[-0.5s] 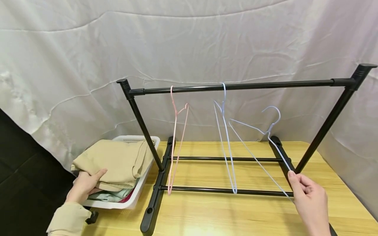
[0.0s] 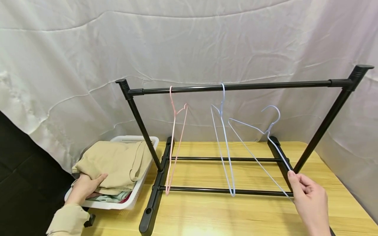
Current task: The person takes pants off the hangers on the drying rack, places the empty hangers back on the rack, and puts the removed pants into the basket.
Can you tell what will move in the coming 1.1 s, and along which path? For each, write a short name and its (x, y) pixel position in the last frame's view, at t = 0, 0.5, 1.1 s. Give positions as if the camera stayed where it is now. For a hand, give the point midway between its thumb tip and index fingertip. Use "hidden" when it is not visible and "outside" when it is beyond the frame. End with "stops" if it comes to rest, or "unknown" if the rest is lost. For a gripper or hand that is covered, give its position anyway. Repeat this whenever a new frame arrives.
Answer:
light blue wire hanger: (266, 143) (268, 142) (275, 134)
left hand: (100, 172) (81, 169) (111, 132)
right hand: (290, 179) (293, 179) (300, 175)

